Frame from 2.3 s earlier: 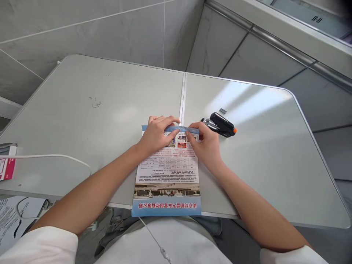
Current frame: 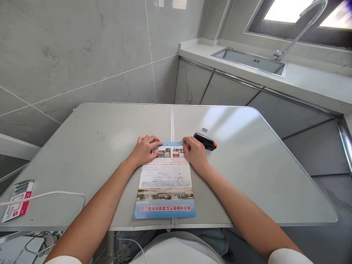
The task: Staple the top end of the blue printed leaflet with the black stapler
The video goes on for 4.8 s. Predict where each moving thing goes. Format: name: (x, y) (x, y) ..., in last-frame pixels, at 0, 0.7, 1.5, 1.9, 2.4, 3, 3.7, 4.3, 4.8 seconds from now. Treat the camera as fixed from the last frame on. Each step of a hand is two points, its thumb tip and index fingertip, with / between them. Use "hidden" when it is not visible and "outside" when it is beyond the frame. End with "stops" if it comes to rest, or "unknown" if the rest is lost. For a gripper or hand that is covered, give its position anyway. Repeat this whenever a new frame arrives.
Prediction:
black stapler with orange end: (205, 142) (187, 145) (168, 176) (172, 175) stops
left hand: (163, 153)/(164, 146) (162, 148)/(162, 141) (160, 149)/(159, 146) (160, 149)/(158, 147) (160, 150)/(158, 148) (160, 150)/(158, 147) (161, 150)/(158, 148) (160, 147)/(158, 146) (160, 146)/(160, 145)
right hand: (186, 144)/(182, 143) (183, 147)/(186, 145) (167, 170)/(168, 166) (192, 143)/(190, 142) (188, 141)/(188, 140) (185, 144)/(185, 139) (181, 145)/(180, 141) (193, 140)/(188, 138) (193, 141)/(188, 144)

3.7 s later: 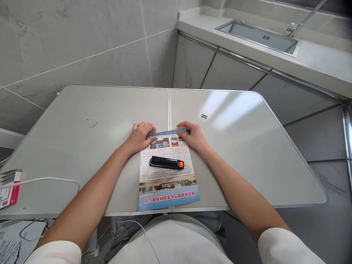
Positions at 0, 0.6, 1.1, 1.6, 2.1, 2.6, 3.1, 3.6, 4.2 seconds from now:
blue printed leaflet: (167, 169) (167, 169) (166, 169) (167, 169) (167, 170) (167, 170) (172, 170) (208, 162) (209, 160)
left hand: (157, 138)/(154, 135) (155, 134)/(154, 133) (156, 134)/(155, 133) (156, 134)/(156, 131) (166, 141)/(170, 139) (164, 140)/(165, 140) (96, 122)/(97, 122) (86, 129)/(87, 129) (146, 127)/(141, 134)
right hand: (178, 133)/(177, 128) (190, 127)/(186, 125) (191, 128)/(185, 131) (197, 126)/(193, 125) (165, 137)/(168, 136) (165, 135)/(172, 136) (167, 153)/(158, 149) (205, 145)/(195, 142) (228, 129)/(229, 135)

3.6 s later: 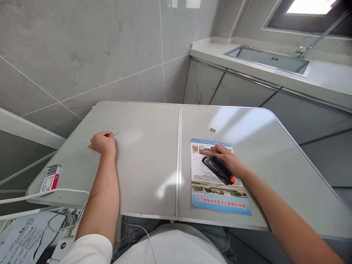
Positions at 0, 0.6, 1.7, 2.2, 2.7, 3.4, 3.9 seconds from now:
blue printed leaflet: (217, 175) (218, 174) (184, 182) (157, 179) (153, 178) stops
black stapler with orange end: (219, 169) (219, 169) (187, 173) (158, 173) (155, 171) stops
left hand: (111, 136)/(112, 136) (159, 136)/(155, 143) (155, 132)/(154, 139) (154, 136)/(154, 138) (152, 142)/(152, 142) (150, 138)/(150, 138) (150, 138)/(151, 139)
right hand: (214, 157)/(203, 154) (237, 143)/(238, 150) (188, 178)/(184, 165) (158, 177)/(153, 166) (201, 141)/(197, 138) (165, 128)/(161, 124) (175, 128)/(170, 126)

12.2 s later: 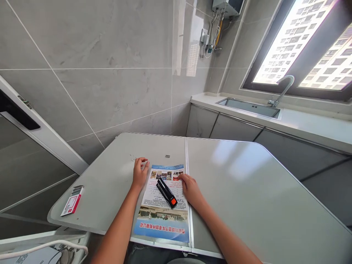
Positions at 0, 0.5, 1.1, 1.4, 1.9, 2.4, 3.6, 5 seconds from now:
blue printed leaflet: (164, 201) (183, 197) (191, 196) stops
black stapler with orange end: (167, 193) (167, 193) (167, 193) (192, 190) (191, 180) (191, 180) (190, 176) (189, 183)
left hand: (148, 162)/(148, 160) (148, 162)/(150, 163) (165, 168)/(168, 169) (177, 173)/(181, 172) (175, 172)/(181, 173) (181, 186)/(179, 179) (178, 170)/(182, 170) (185, 187)/(184, 178)
right hand: (184, 180)/(178, 180) (199, 181)/(192, 180) (205, 176)/(200, 176) (197, 194)/(195, 185) (196, 184)/(195, 176) (197, 182)/(201, 181) (195, 182)/(186, 180) (192, 186)/(186, 186)

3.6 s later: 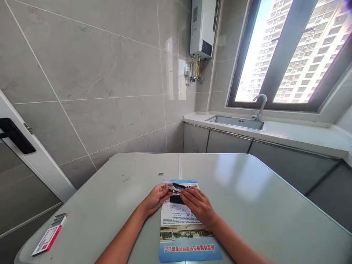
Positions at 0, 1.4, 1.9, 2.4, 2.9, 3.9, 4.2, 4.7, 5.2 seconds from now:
black stapler with orange end: (183, 194) (182, 201) (187, 203) (187, 203) (183, 201) stops
short strip of staples: (161, 174) (161, 174) (161, 174) (165, 178) (172, 183) hidden hidden hidden hidden
left hand: (169, 187)/(174, 186) (176, 204)/(176, 196) (163, 177)/(164, 171) (158, 182)/(162, 180) (171, 185)/(176, 183) (176, 200)/(177, 198) (175, 200)/(176, 198) (176, 201)/(178, 200) (172, 200)/(175, 199)
right hand: (187, 200)/(177, 197) (183, 203)/(177, 204) (210, 183)/(205, 177) (201, 180)/(198, 181) (180, 205)/(178, 195) (182, 203)/(180, 194) (182, 203)/(180, 194) stops

